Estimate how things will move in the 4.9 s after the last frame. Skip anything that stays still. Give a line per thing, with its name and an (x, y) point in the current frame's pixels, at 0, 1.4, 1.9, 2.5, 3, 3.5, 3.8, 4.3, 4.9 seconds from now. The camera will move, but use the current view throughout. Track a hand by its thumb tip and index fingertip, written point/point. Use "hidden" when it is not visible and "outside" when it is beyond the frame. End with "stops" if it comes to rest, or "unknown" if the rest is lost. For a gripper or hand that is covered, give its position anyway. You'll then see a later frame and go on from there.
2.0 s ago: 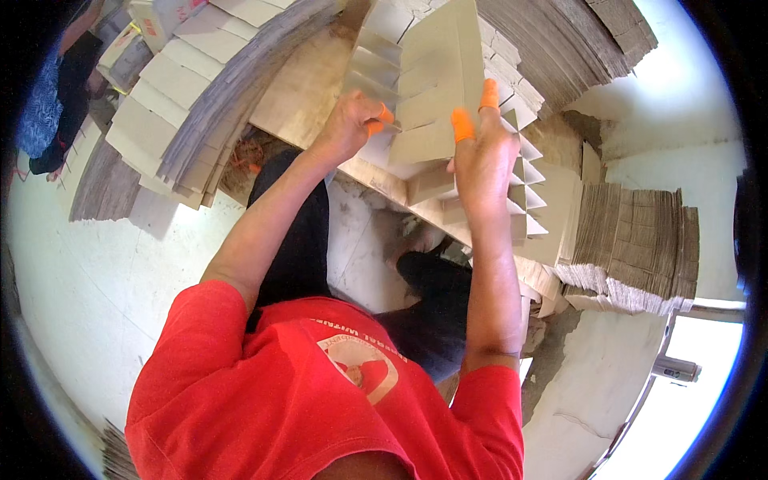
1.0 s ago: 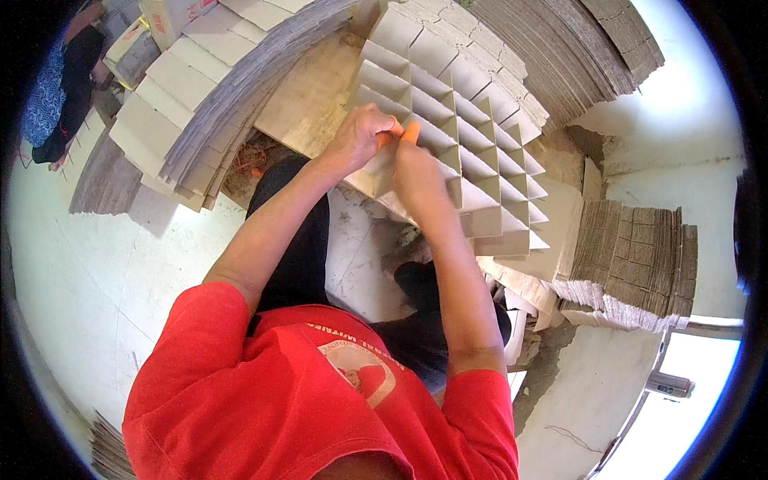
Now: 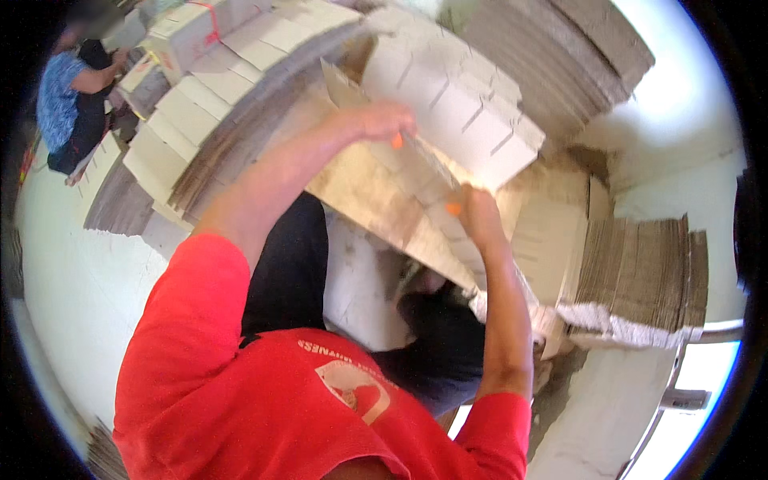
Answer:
short slotted cardboard sheet: (548, 250) (557, 251) (601, 217) (552, 171) (542, 167) (522, 165) (542, 157) (546, 149) (546, 159)
long slotted cardboard strip: (446, 110) (446, 110) (448, 124) (425, 136) (425, 138) (435, 160) (441, 190) (447, 196) (450, 205)
long slotted cardboard strip: hidden hidden hidden (462, 116) (462, 116) (462, 116) (462, 116) (445, 114) (447, 120)
left hand: (401, 133)/(409, 133) (465, 119)/(479, 102) (477, 116)/(489, 111) (473, 153)/(473, 155) (477, 164)/(478, 166) (488, 205)/(490, 198) (484, 129)/(496, 113) (477, 119)/(487, 115) (481, 137)/(484, 140)
right hand: (451, 204)/(461, 193) (562, 276)/(568, 289) (596, 259)/(602, 262) (546, 195)/(574, 194) (539, 198)/(565, 190) (505, 221)/(531, 198) (510, 221)/(548, 198) (516, 214)/(557, 194) (522, 222)/(560, 198)

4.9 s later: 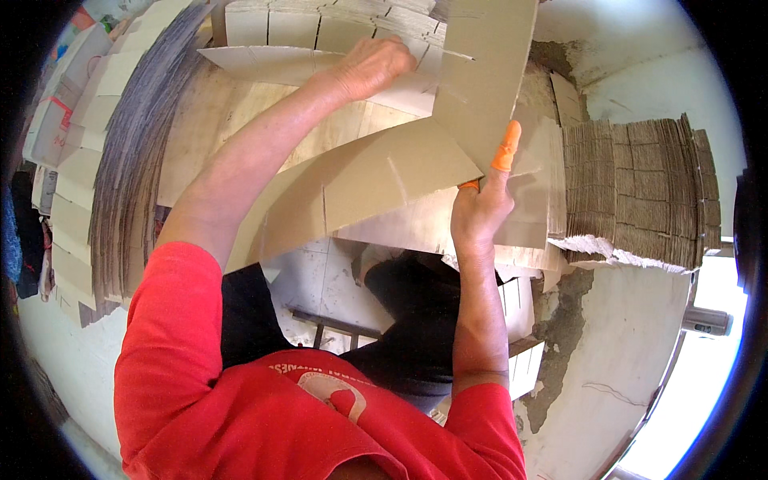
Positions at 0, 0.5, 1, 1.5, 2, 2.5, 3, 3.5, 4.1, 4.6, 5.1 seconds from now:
short slotted cardboard sheet: (484, 74) (466, 77) (464, 70) (469, 66) (469, 70) (472, 79) (462, 96) (456, 96) (473, 88) (474, 91) (472, 98)
long slotted cardboard strip: (358, 184) (365, 166) (360, 195) (363, 197) (361, 204) (361, 215) (363, 204) (360, 201) (368, 220) stops
long slotted cardboard strip: (322, 67) (336, 97) (358, 146) (357, 140) (355, 148) (356, 171) (364, 166) (362, 161) (369, 175) stops
long slotted cardboard strip: (324, 32) (324, 32) (324, 32) (329, 43) (320, 50) (308, 71) (330, 110) (371, 105) (367, 119) (365, 123) (364, 128)
long slotted cardboard strip: hidden hidden hidden hidden (324, 27) (324, 27) (324, 27) (324, 27) (329, 50) stops
left hand: (393, 67)/(397, 69) (428, 111)/(430, 106) (389, 42)/(397, 20) (382, 40)/(393, 25) (384, 53)/(390, 46) (388, 63)/(395, 60) (422, 92)/(422, 89) (414, 69)/(405, 54) (381, 42)/(400, 30) (386, 48)/(396, 41) (400, 51)/(413, 46)
right hand: (474, 166)/(521, 126) (462, 174)/(488, 123) (466, 180)/(497, 127) (466, 181)/(499, 128) (465, 175)/(504, 130) (476, 198)/(512, 141) (464, 195)/(490, 143) (461, 196)/(486, 142) (476, 194)/(502, 142) (476, 198)/(502, 148) (476, 203)/(501, 151)

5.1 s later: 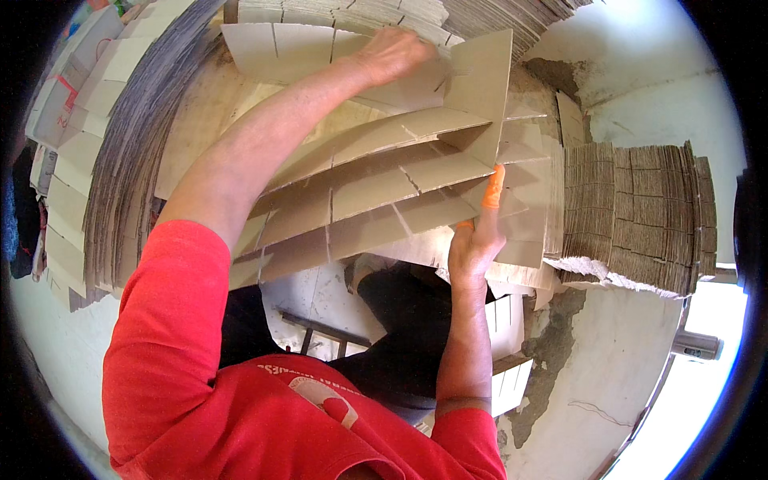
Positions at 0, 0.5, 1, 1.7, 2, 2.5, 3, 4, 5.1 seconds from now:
short slotted cardboard sheet: (479, 114) (475, 118) (475, 121) (454, 162) (457, 161) (450, 159) (442, 168) (453, 185) (441, 263)
long slotted cardboard strip: (364, 232) (363, 228) (359, 236) (348, 230) (345, 230) (338, 225) (332, 219) (339, 223) (326, 220)
long slotted cardboard strip: (367, 190) (367, 186) (360, 190) (359, 196) (358, 193) (355, 190) (349, 188) (350, 185) (315, 166)
long slotted cardboard strip: (370, 139) (370, 136) (365, 140) (369, 159) (368, 156) (363, 152) (353, 156) (355, 140) (303, 124)
long slotted cardboard strip: (336, 55) (340, 64) (332, 67) (336, 96) (336, 92) (333, 96) (337, 104) (349, 108) (279, 103)
short slotted cardboard sheet: (523, 206) (523, 206) (523, 206) (523, 206) (523, 206) (523, 206) (523, 206) (514, 189) (475, 171)
left hand: (410, 61)/(423, 56) (420, 60)/(441, 57) (421, 70)/(434, 64) (405, 100)/(419, 96) (402, 98)/(417, 91) (404, 101)/(408, 93) (406, 109)/(414, 100) (275, 118)/(288, 86) (310, 213)/(314, 194)
right hand: (474, 219)/(504, 170) (469, 221)/(501, 167) (477, 235)/(502, 176) (468, 241)/(493, 185) (468, 240)/(493, 182) (453, 237)/(482, 183) (450, 235)/(469, 184) (518, 222)/(540, 213) (518, 242)/(557, 195)

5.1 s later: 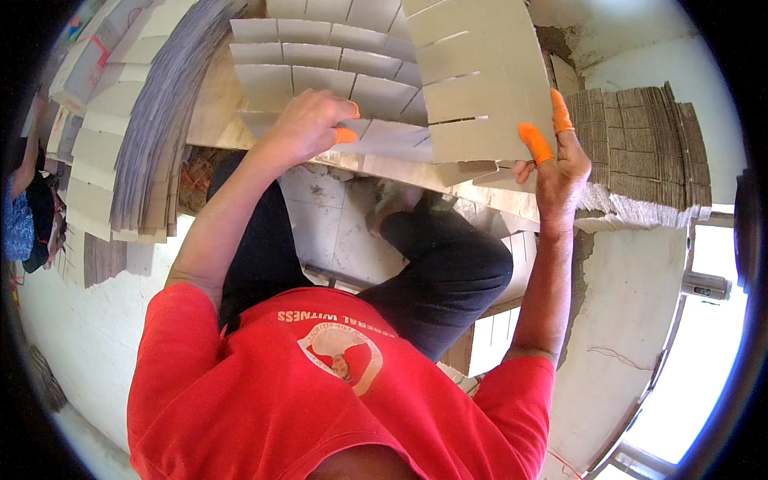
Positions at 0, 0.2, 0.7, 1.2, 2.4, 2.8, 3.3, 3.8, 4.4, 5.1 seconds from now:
short slotted cardboard sheet: (462, 172) (461, 173) (464, 170) (464, 172) hidden (460, 101) (467, 105) (464, 105) (465, 163) (459, 163)
long slotted cardboard strip: (360, 139) (359, 141) (355, 138) (355, 141) (342, 137) (346, 136) (379, 132) (366, 130) (348, 133) (340, 129)
long slotted cardboard strip: (350, 94) (351, 92) (347, 90) (350, 89) (345, 91) (352, 89) (377, 98) (370, 95) (342, 91) (326, 82)
long slotted cardboard strip: (341, 60) (340, 59) (339, 59) (341, 61) (338, 63) (343, 60) (374, 68) (367, 65) (333, 58) (317, 57)
long slotted cardboard strip: (331, 34) (331, 33) (330, 34) (333, 36) (329, 38) (333, 36) (371, 41) (363, 41) (324, 33) (303, 34)
short slotted cardboard sheet: (482, 78) (477, 77) (479, 75) (487, 81) (451, 81) (414, 99) (419, 97) (414, 99) (416, 158) (409, 153)
short slotted cardboard sheet: hidden hidden hidden hidden hidden (521, 128) (521, 130) (554, 128) (422, 56) (366, 63)
left hand: (346, 134)/(349, 117) (349, 131)/(350, 119) (376, 131)/(382, 118) (380, 125)/(381, 119) (383, 125)/(382, 121) (385, 126)/(385, 119) (363, 126)/(366, 102) (332, 114)/(331, 93) (326, 118)/(327, 110) (329, 113)/(329, 109)
right hand: (524, 132)/(547, 96) (524, 131)/(546, 95) (520, 133)/(542, 95) (531, 133)/(553, 100) (487, 133)/(510, 82) (434, 147)/(435, 104) (535, 149)/(555, 144) (568, 148)/(586, 151) (458, 53)/(479, 10) (388, 70)/(392, 20)

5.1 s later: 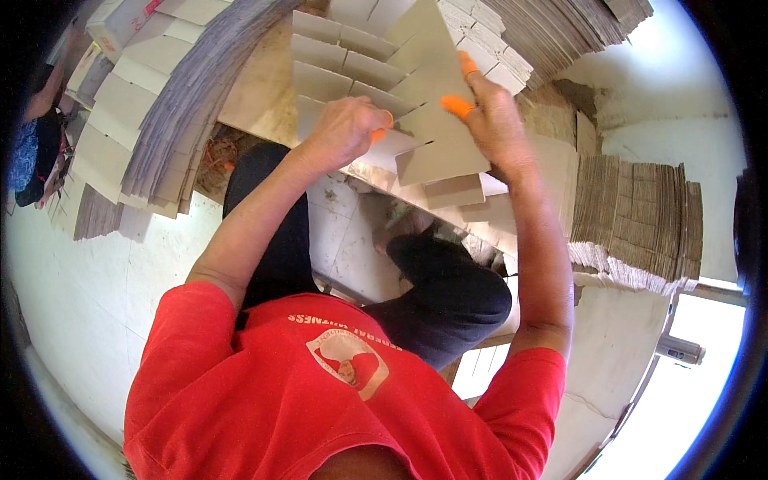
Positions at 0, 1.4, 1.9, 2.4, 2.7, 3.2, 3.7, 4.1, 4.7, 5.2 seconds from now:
short slotted cardboard sheet: (490, 209) (506, 158) (502, 154) (481, 211) (478, 211) (472, 210) (500, 141) (498, 154) hidden hidden
long slotted cardboard strip: (386, 150) (404, 152) (387, 147) (366, 149) (352, 143) (346, 143) (379, 153) (396, 152) (425, 134) hidden
long slotted cardboard strip: (384, 100) (418, 120) (393, 109) (335, 83) (332, 80) (333, 77) (432, 120) (399, 111) hidden hidden
long slotted cardboard strip: (382, 72) (426, 93) (399, 83) (333, 54) (329, 55) (328, 52) (397, 78) (402, 81) hidden hidden
long slotted cardboard strip: (374, 46) (430, 69) (399, 58) (330, 28) (325, 28) (324, 27) (394, 52) (401, 55) hidden hidden
short slotted cardboard sheet: (454, 192) (462, 144) (464, 143) (454, 191) (452, 192) (448, 191) (464, 124) (471, 140) hidden hidden
short slotted cardboard sheet: (434, 96) (423, 134) (416, 127) (407, 170) (405, 170) (404, 168) (409, 94) (422, 118) hidden hidden
short slotted cardboard sheet: (552, 186) (549, 184) (600, 103) (397, 62) (373, 69) (346, 68) (344, 90) (364, 98) hidden hidden
short slotted cardboard sheet: hidden hidden hidden hidden hidden hidden (553, 188) (553, 188) (553, 188) (532, 190)
left hand: (379, 131)/(380, 127) (349, 126)/(360, 104) (314, 110)/(317, 88) (322, 112)/(327, 103) (324, 109)/(328, 101) (328, 107)/(332, 98) (330, 105)/(334, 95) (347, 112)/(375, 74) (363, 75)/(379, 77) outside
right hand: (448, 107)/(464, 59) (561, 207)/(576, 212) (615, 143)/(642, 131) (442, 63)/(465, 18) (418, 68)/(430, 22) (376, 72)/(386, 30) (344, 99)/(365, 87) (470, 80)/(499, 79) (482, 137)/(482, 114) (544, 202)/(573, 209)

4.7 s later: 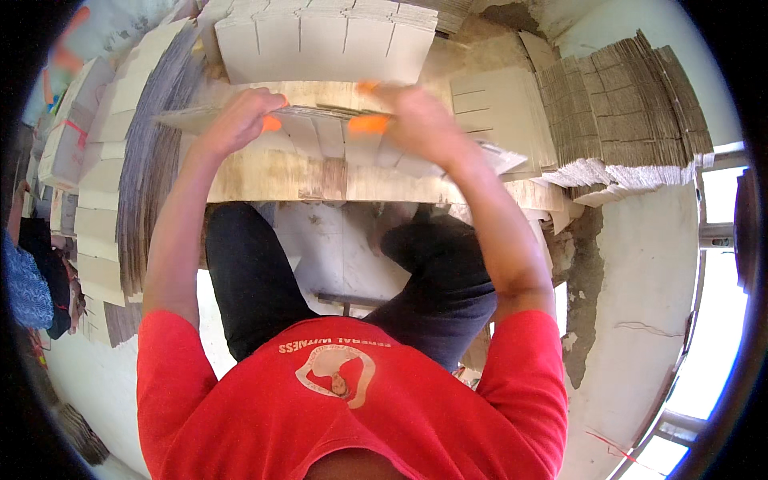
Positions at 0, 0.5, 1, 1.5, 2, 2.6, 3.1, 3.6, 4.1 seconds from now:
short slotted cardboard sheet: (502, 118) (502, 131) (502, 127) (522, 115) (510, 98) (490, 39) (464, 48) (435, 58) (440, 39)
long slotted cardboard strip: (324, 50) (324, 50) (324, 50) (324, 50) (324, 50) (329, 52) (307, 86) (320, 93) (351, 127)
left hand: (264, 111)/(279, 105) (86, 109)/(69, 85) (109, 161)/(101, 148) (127, 161)/(112, 150) (273, 68)/(268, 43) (348, 28)/(359, 16) (366, 73)/(372, 73) (398, 96)/(399, 94) (364, 33)/(368, 9)
right hand: (396, 109)/(385, 86) (515, 139)/(550, 132) (521, 148)/(544, 140) (548, 130)/(554, 142) (538, 116)/(545, 133) (498, 89)/(514, 71) (475, 84)/(500, 61) (440, 108)/(459, 66) (444, 114)/(467, 68)

